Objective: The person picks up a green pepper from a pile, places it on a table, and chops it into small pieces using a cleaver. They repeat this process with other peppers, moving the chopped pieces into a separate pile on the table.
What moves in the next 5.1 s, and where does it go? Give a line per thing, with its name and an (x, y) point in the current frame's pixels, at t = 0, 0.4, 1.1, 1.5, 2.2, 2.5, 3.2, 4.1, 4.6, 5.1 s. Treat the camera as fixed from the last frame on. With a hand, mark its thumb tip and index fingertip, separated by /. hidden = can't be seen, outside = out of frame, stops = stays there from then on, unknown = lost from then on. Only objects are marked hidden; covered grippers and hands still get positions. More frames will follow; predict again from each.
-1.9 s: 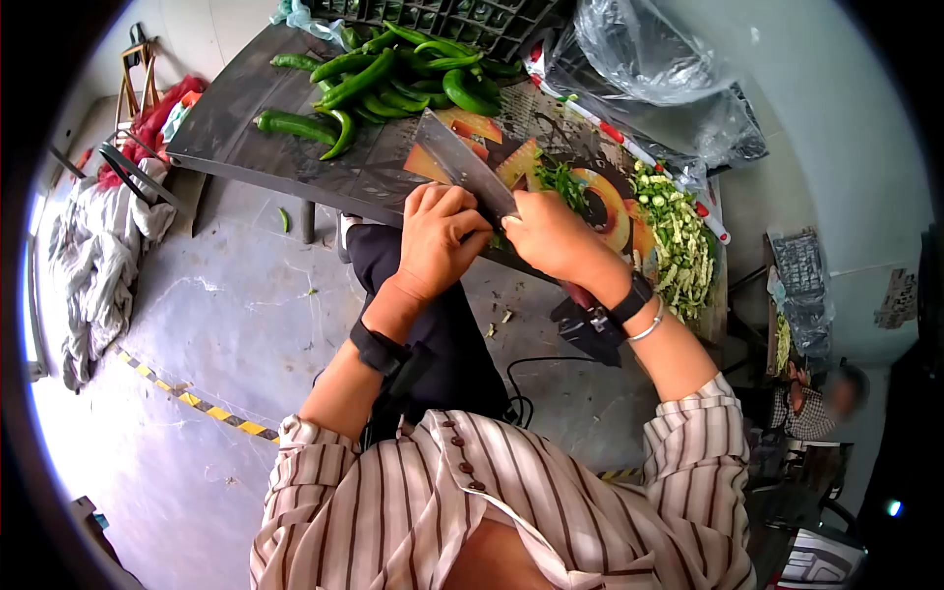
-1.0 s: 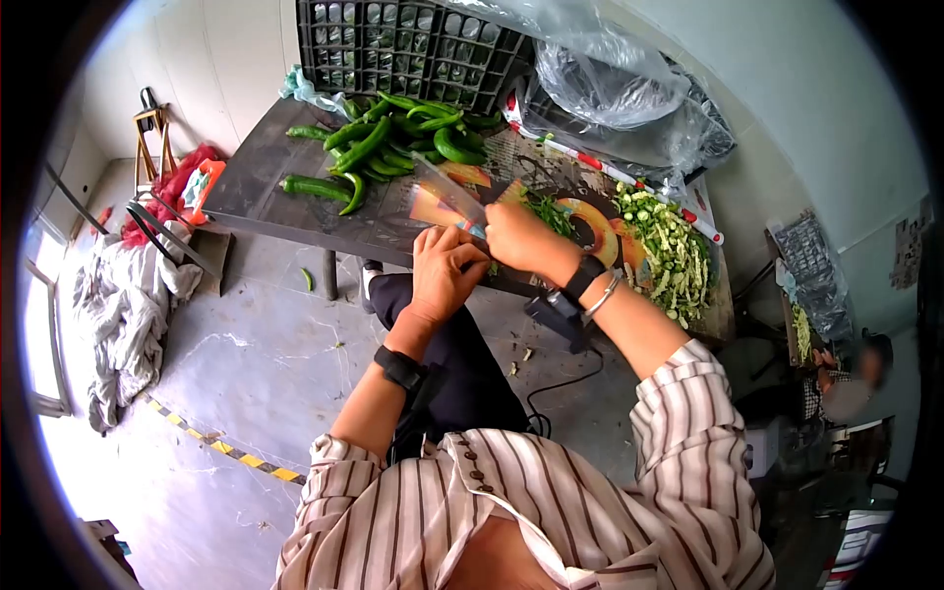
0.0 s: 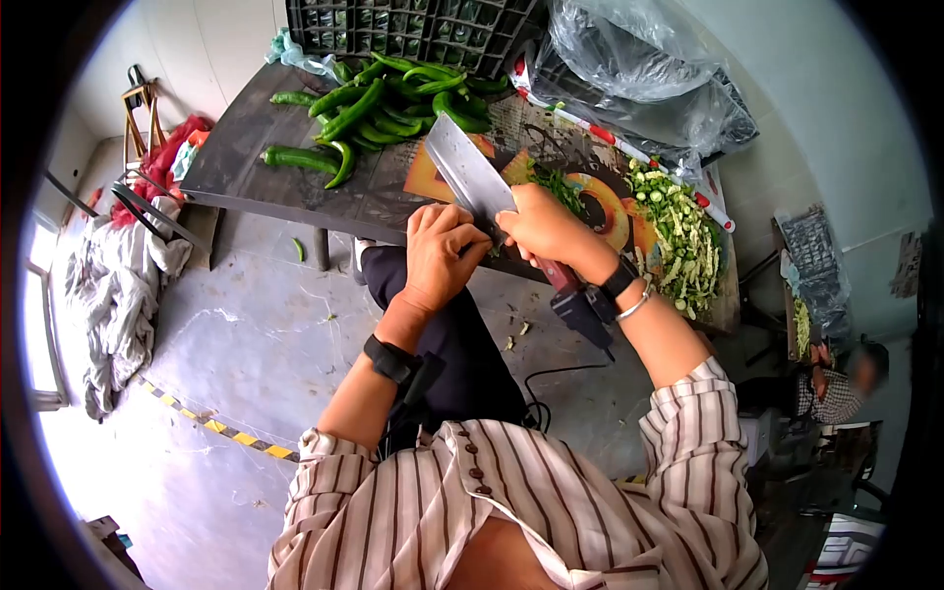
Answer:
cleaver with red-brown handle: (475, 177) (519, 168) (583, 206) (590, 244) (601, 270) (611, 279) (612, 278) (530, 221) (519, 212) (502, 198)
long green pepper: hidden hidden hidden hidden hidden hidden (391, 78) (472, 221) stops
left hand: (485, 241)/(481, 236) (478, 234)/(480, 226) (369, 238)/(373, 220) (319, 190)/(322, 170) (394, 76)/(401, 65) (414, 77)/(424, 68) (409, 65)/(403, 61) (464, 238)/(449, 236) (466, 242)/(453, 239) (469, 244)/(456, 243)
right hand: (500, 216)/(510, 224) (535, 211)/(538, 218) (588, 231)/(581, 231) (596, 277)/(589, 279) (602, 307)/(597, 306) (612, 311)/(604, 317) (611, 315)/(602, 313) (550, 269)/(558, 265) (546, 258)/(550, 245) (534, 242)/(539, 229)

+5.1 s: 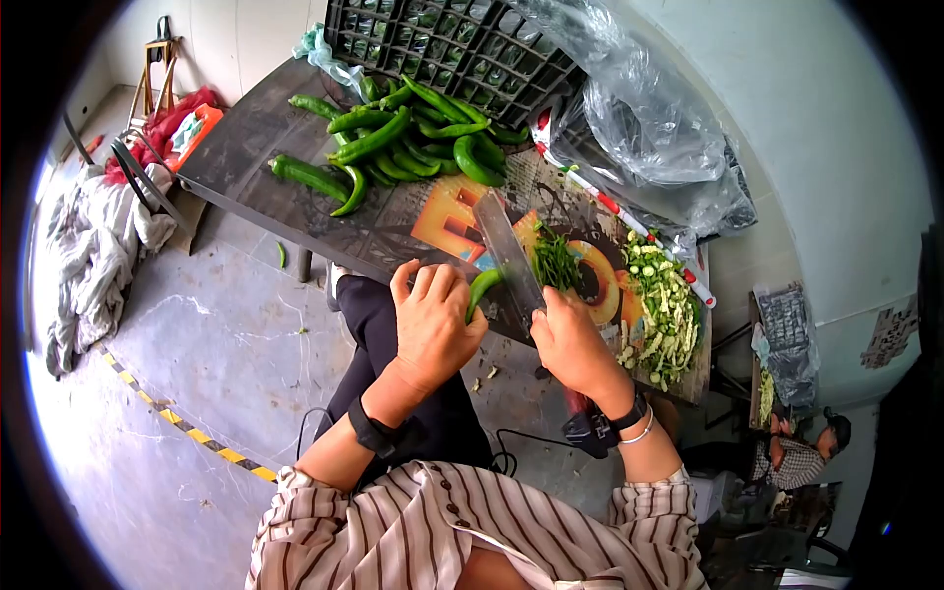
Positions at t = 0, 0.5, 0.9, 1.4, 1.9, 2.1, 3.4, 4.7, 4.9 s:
cleaver with red-brown handle: (512, 263) (486, 223) (614, 273) (649, 356) (667, 380) (658, 367) (561, 286) (515, 284) (511, 283)
long green pepper: (478, 288) (461, 282) (457, 219) (461, 220) (463, 233) (481, 230) (467, 250) (452, 253) (454, 255)
left hand: (471, 303)/(460, 302) (452, 295)/(442, 293) (448, 230)/(446, 205) (506, 269)/(509, 260) (537, 268)/(558, 232) (469, 227)/(477, 192) (438, 252)/(448, 217) (432, 225)/(426, 227) (431, 227)/(431, 223)
right hand: (536, 311)/(541, 299) (505, 256)/(515, 263) (614, 306)/(602, 297) (640, 383)/(631, 383) (657, 405)/(650, 401) (648, 392)/(640, 388) (569, 327)/(562, 332) (548, 329)/(556, 326) (545, 324)/(556, 322)

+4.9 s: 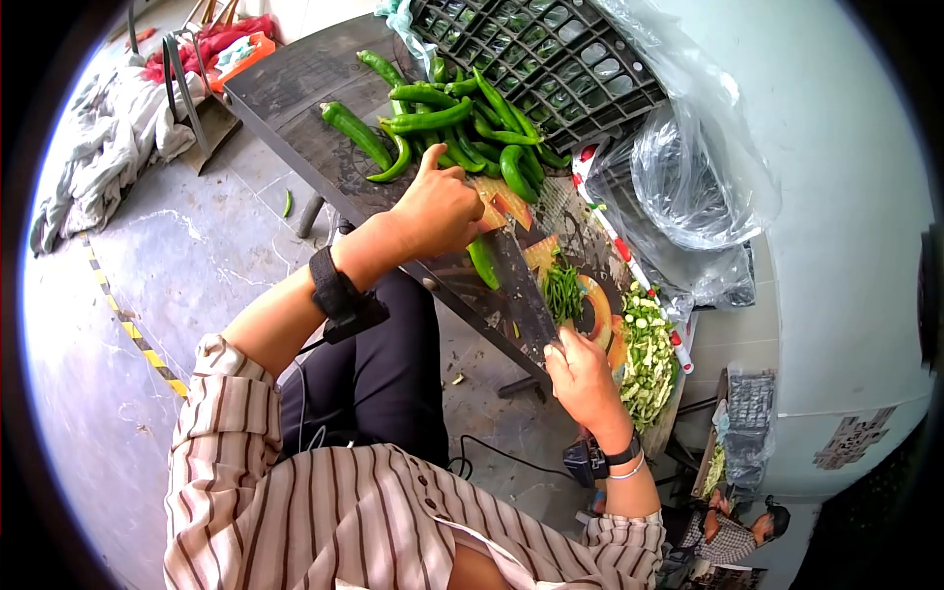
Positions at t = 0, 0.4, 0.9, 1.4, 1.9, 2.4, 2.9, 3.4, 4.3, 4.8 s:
cleaver with red-brown handle: (525, 298) (525, 298) (530, 288) (523, 284) (520, 283) (523, 280) (521, 281) (520, 283) (533, 324) (568, 353)
left hand: (462, 222)/(462, 218) (457, 223)/(476, 217) (454, 226)/(474, 215) (457, 230)/(464, 211) (455, 228)/(466, 208) (458, 223)/(461, 217) (457, 226)/(469, 211) (457, 223)/(469, 213) (452, 211)/(464, 197) (476, 205)/(498, 203)
right hand: (547, 345)/(558, 346) (547, 349)/(555, 346) (556, 339)/(563, 338) (551, 335)/(557, 333) (549, 329)/(554, 332) (549, 329)/(556, 331) (547, 331)/(554, 334) (541, 330)/(549, 335) (557, 365)/(566, 374) (574, 396)/(573, 403)

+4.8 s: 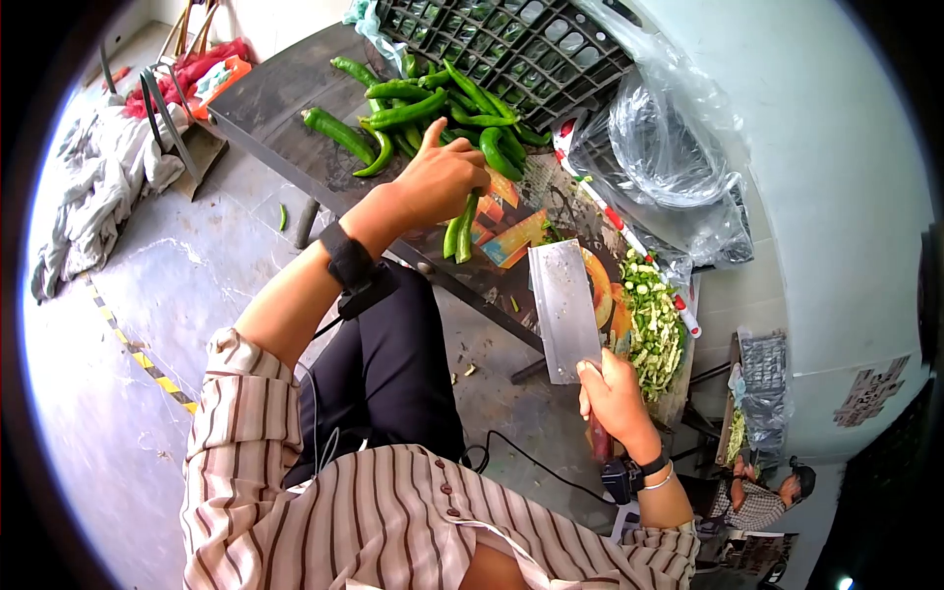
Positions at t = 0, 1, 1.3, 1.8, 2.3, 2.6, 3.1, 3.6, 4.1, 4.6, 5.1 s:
cleaver with red-brown handle: (568, 320) (511, 229) (485, 217) (603, 221) (666, 371) (674, 418) (653, 396) (635, 356) (557, 256) (493, 213) (483, 212)
long green pepper: (462, 226) (483, 237) (477, 240) (458, 192) (461, 203) (472, 205) (469, 202) (489, 243) (486, 244) (479, 241) (475, 242)
left hand: (459, 187)/(481, 183) (458, 247)/(450, 241) (453, 251)/(449, 243) (438, 201)/(445, 175) (499, 205)/(506, 203) (636, 297)/(663, 283) (460, 207)/(471, 171) (466, 234)/(485, 225) (463, 246)/(475, 234) (463, 245)/(470, 237) (463, 244)/(469, 239)
right hand: (579, 363)/(579, 371) (532, 282)/(542, 285) (508, 252)/(516, 256) (602, 258)/(590, 264) (652, 396)/(643, 392) (660, 435)/(652, 439) (642, 416)/(636, 414) (623, 381)/(616, 380) (567, 301)/(566, 314) (523, 255)/(537, 260) (515, 250)/(527, 255)

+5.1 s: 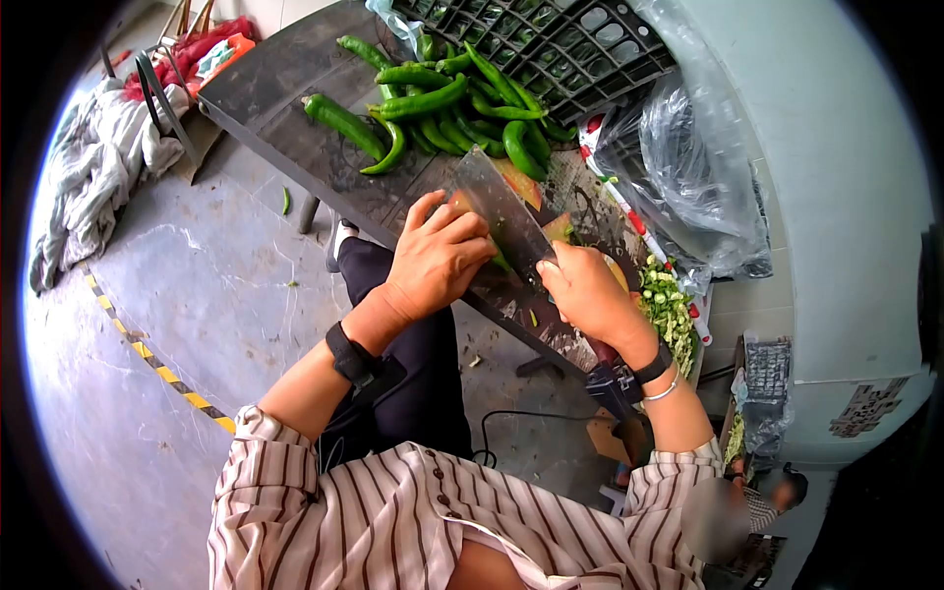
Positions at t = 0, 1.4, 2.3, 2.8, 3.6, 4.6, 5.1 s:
cleaver with red-brown handle: (507, 220) (493, 189) (490, 198) (495, 187) (485, 201) (493, 208) (498, 187)
left hand: (483, 254)/(490, 249) (481, 256)/(488, 250) (480, 256)/(490, 248) (471, 245)/(476, 236) stops
right hand: (540, 265)/(552, 270) (519, 235)/(531, 245) (520, 251)/(533, 259) (514, 241)/(526, 254) (513, 249)/(527, 257) (516, 254)/(528, 269) (512, 236)/(522, 249)

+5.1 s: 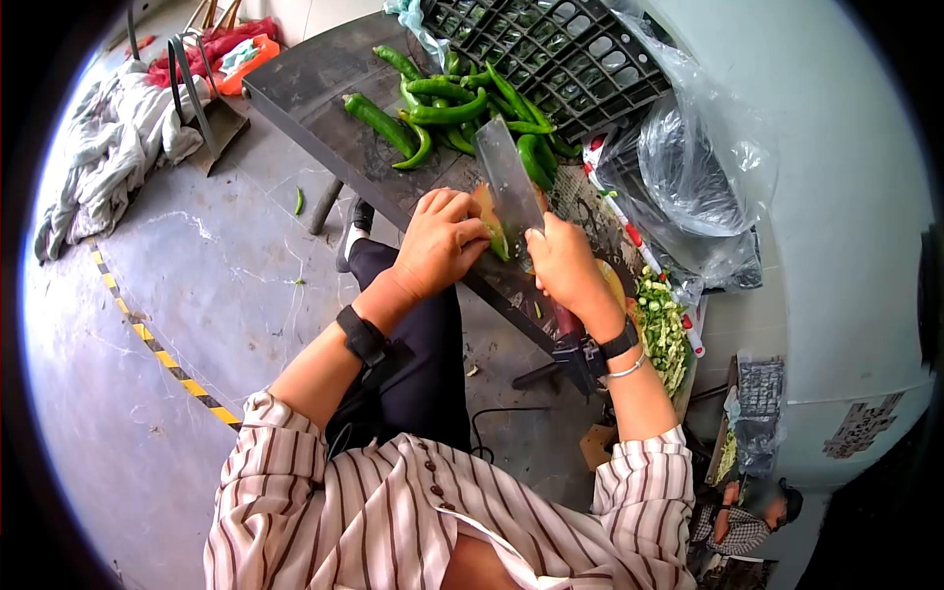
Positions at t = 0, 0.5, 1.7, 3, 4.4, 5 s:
cleaver with red-brown handle: (512, 187) (502, 200) (493, 194) (464, 164) (573, 233) (561, 306)
left hand: (483, 241)/(485, 233) (482, 240)/(484, 232) (477, 239)/(479, 231) (474, 238)/(477, 229) (475, 230)/(482, 220) (463, 226)/(478, 193)
right hand: (523, 231)/(530, 244) (522, 241)/(531, 249) (513, 236)/(522, 244) (488, 200)/(500, 206) (574, 262)/(562, 269) (565, 330)/(554, 330)

